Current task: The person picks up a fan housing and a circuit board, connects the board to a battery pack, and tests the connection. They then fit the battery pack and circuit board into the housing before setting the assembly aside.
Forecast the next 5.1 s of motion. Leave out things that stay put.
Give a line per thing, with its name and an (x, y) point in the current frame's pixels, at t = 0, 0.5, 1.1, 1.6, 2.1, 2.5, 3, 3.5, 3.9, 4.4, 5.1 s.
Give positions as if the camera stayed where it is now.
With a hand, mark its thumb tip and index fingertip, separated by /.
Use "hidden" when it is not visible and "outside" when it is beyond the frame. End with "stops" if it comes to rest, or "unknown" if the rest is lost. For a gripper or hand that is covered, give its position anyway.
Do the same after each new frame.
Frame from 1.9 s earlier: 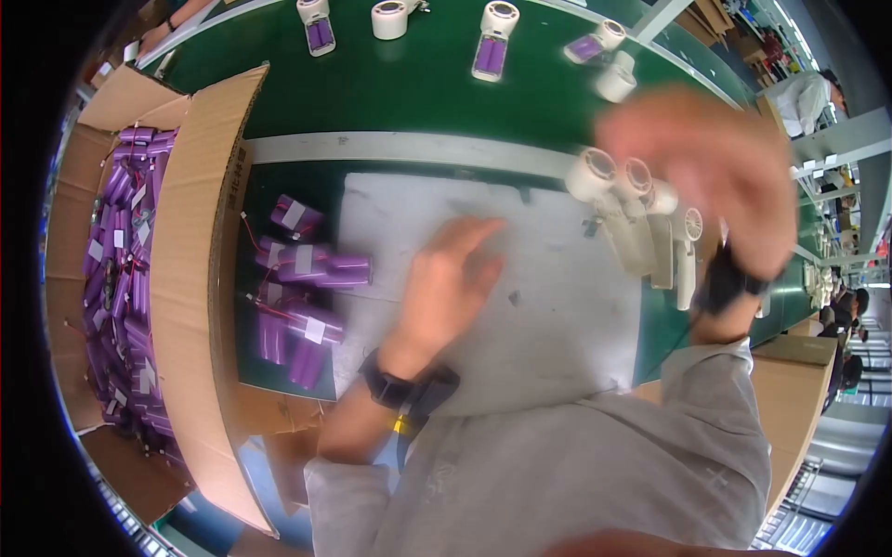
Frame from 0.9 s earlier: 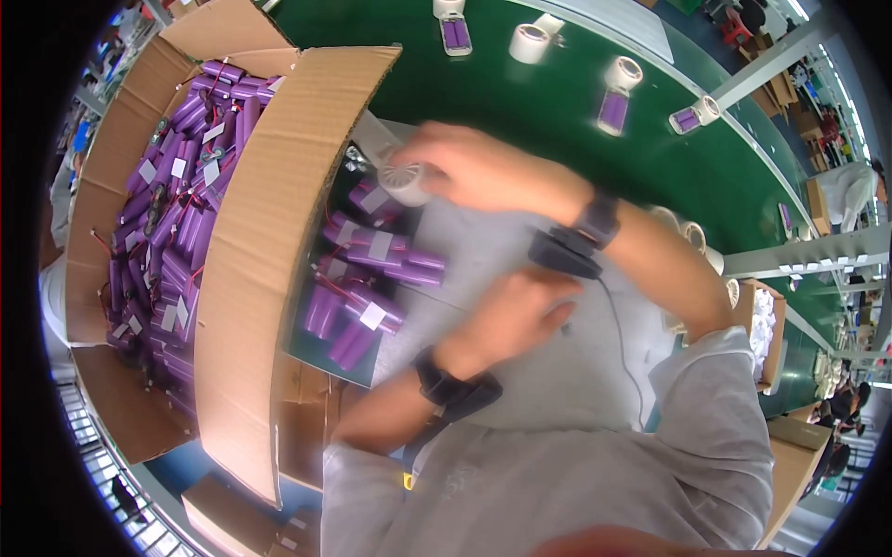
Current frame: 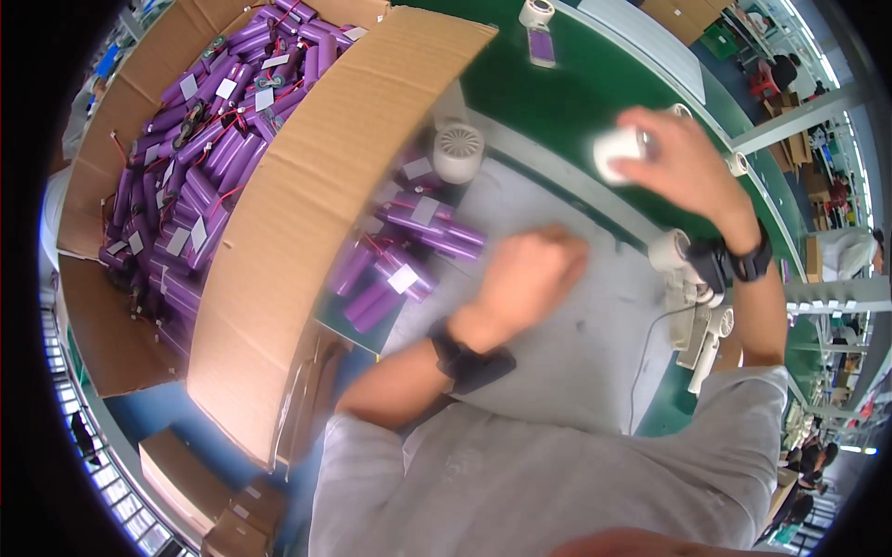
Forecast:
white fan housing: (623, 153) (594, 284) (593, 286) (573, 257) (584, 276) (599, 294) (600, 294) (596, 292) (600, 293) (602, 304) (602, 304)
purple battery pack: hidden hidden (605, 333) (598, 323) (596, 329) (591, 339) (580, 345) (571, 344) (575, 343) (599, 345) (599, 347)
small circuit board: hidden (572, 306) (556, 282) (540, 258) (537, 279) (543, 308) (542, 312) (545, 299) (561, 298) (550, 303) (556, 313)
left hand: (578, 264)/(576, 256) (422, 215)/(453, 196) (564, 370)/(606, 370) (543, 273)/(556, 258) (546, 299)/(562, 285) (558, 328)/(571, 304) (550, 325)/(571, 308) (538, 313)/(558, 310) (545, 317)/(571, 314) (539, 315)/(572, 310) (563, 323)/(565, 314)
right hand: (626, 161)/(623, 124) (591, 216)/(610, 235) (614, 328)/(586, 356) (583, 314)/(599, 310) (572, 320)/(586, 317) (571, 322)/(590, 322) (561, 321)/(575, 319) (556, 324)/(570, 327) (556, 323)/(571, 324) (575, 322)/(584, 315) (569, 332)/(569, 334)

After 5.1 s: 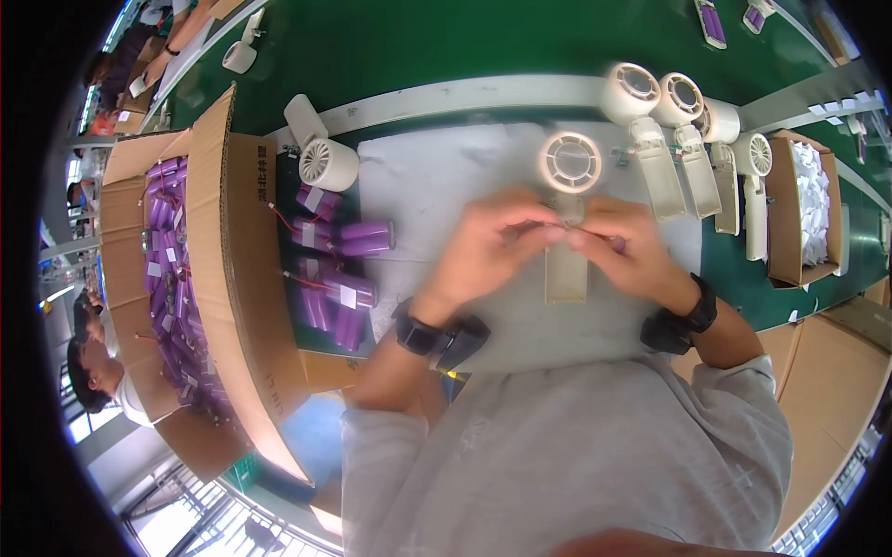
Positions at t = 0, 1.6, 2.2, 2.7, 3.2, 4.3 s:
small circuit board: (553, 226) (542, 228) (542, 231) (544, 232) (544, 230) (575, 224)
left hand: (555, 238)/(555, 226) (539, 250)/(552, 222) (540, 245)/(548, 222) (540, 247)/(553, 221) (541, 247)/(555, 216) (540, 237)/(562, 209)
right hand: (569, 244)/(573, 244) (568, 238)/(570, 233) (569, 235)/(575, 232) (571, 234)/(579, 233) (568, 239)/(573, 232) (568, 237)/(577, 207)

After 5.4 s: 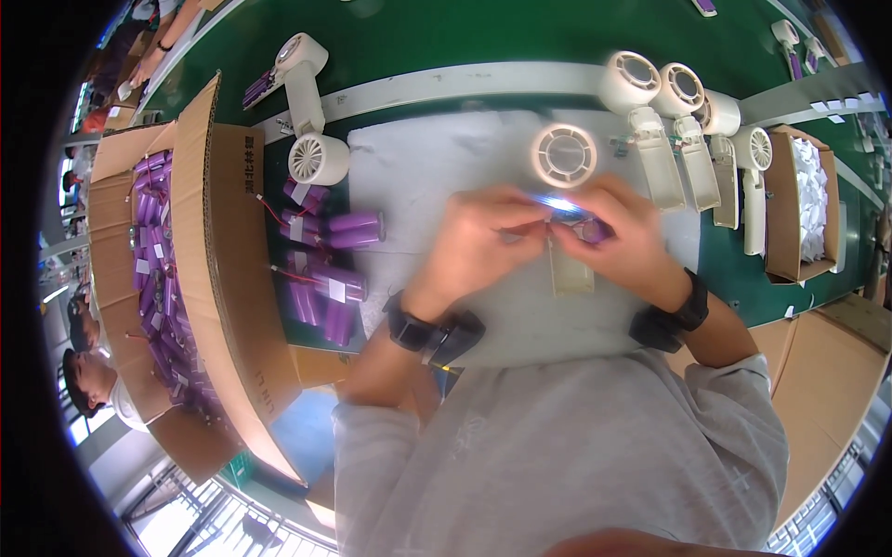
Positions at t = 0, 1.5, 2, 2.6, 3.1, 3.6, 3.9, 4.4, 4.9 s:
white fan housing: (312, 136) (350, 153) (324, 151) stops
purple battery pack: (594, 231) (587, 217) (591, 221) (604, 224) (604, 231) (603, 241) (601, 239) (604, 233) (611, 245)
left hand: (535, 231)/(552, 209) (353, 125)/(312, 129) (543, 231)/(556, 186) (551, 231)/(561, 194) (552, 235)/(560, 198) (551, 236)/(555, 201) (552, 233)/(556, 197) (550, 223)/(569, 199) (549, 216)/(577, 200)
right hand: (561, 227)/(565, 196) (551, 212)/(562, 187) (549, 213)/(560, 186) (565, 219)/(577, 200) (571, 225)/(579, 207) (576, 226)/(576, 209) (577, 223)/(576, 204) (578, 219)/(583, 206) (599, 247)/(595, 212)

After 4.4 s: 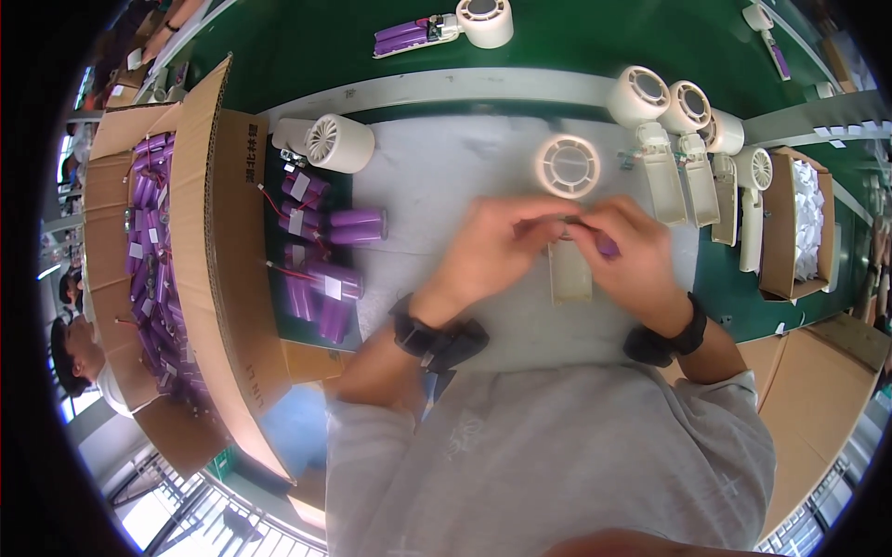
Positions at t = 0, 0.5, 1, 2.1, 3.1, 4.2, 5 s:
small circuit board: (564, 223) (571, 228) (584, 217) (594, 207) (580, 207) (563, 202) (561, 203)
white fan housing: outside outside outside (425, 22) (338, 102) stops
left hand: (550, 231)/(570, 208) (549, 223)/(579, 209) (569, 215)/(592, 204) (582, 221)/(607, 200) (569, 219)/(596, 199) (552, 216)/(577, 194) (551, 216)/(576, 196)
right hand: (579, 228)/(584, 215) (597, 258)/(596, 222) (648, 236)/(648, 208) (511, 33)/(461, 1) unknown

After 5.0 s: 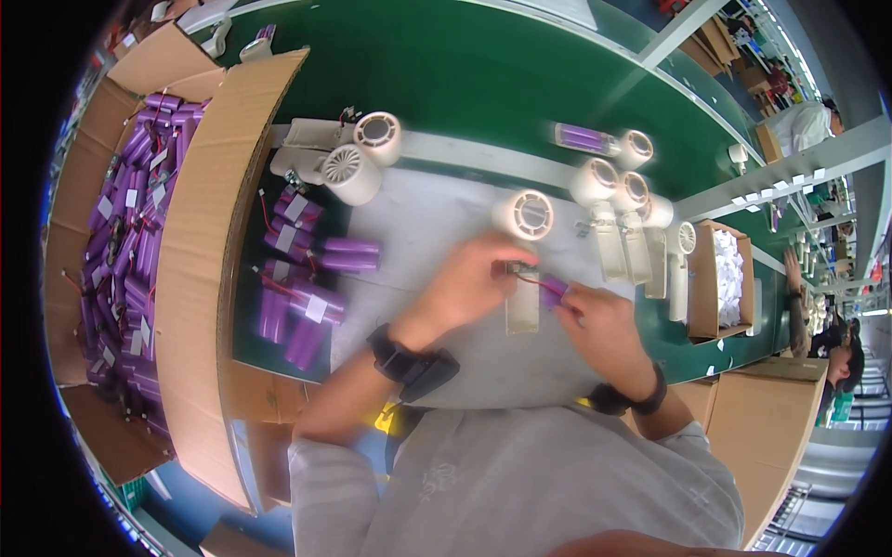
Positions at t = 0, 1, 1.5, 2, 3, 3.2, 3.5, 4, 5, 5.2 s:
purple battery pack: (555, 291) (554, 291) (549, 288) (552, 289) (559, 290) (556, 311) (562, 322) (566, 321) (528, 308) (526, 308)
right hand: (566, 308)/(570, 302) (566, 308)/(571, 306) (561, 303)/(569, 301) (564, 297)/(568, 291) (552, 298)/(550, 251) (555, 325)/(543, 279) (563, 344)/(541, 277) (572, 369)/(542, 286) (527, 342)/(526, 283) (525, 342)/(525, 285)

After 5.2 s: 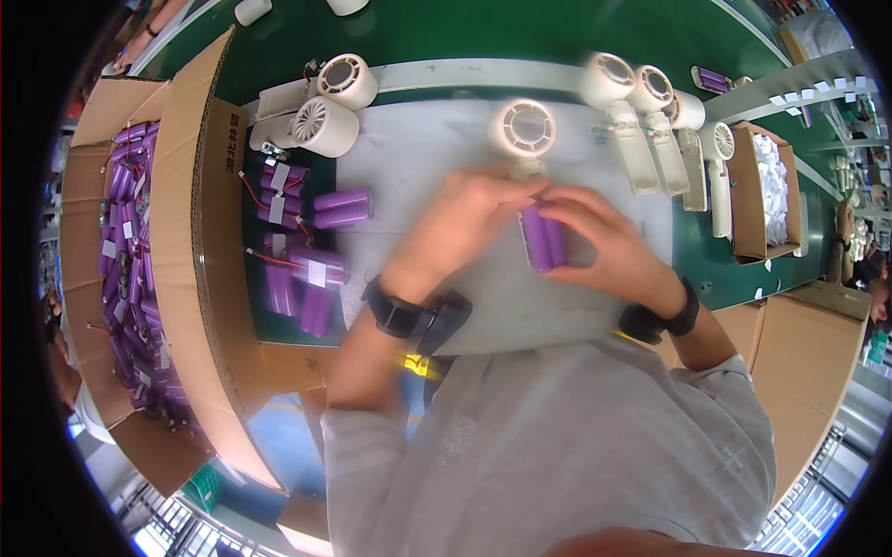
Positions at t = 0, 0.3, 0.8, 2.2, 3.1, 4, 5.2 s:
white fan housing: (252, 10) (252, 10) (252, 10) hidden hidden hidden outside
left hand: (525, 203)/(547, 176) (520, 202)/(548, 176) (519, 204)/(548, 177) (519, 204)/(547, 180) (529, 221)/(540, 179) (551, 218)/(561, 175) (570, 162)/(547, 177)
right hand: (552, 271)/(542, 210) (556, 268)/(549, 218) (559, 268)/(552, 225) (557, 267)/(578, 248) (543, 244)/(539, 192) (565, 255)/(550, 203) outside

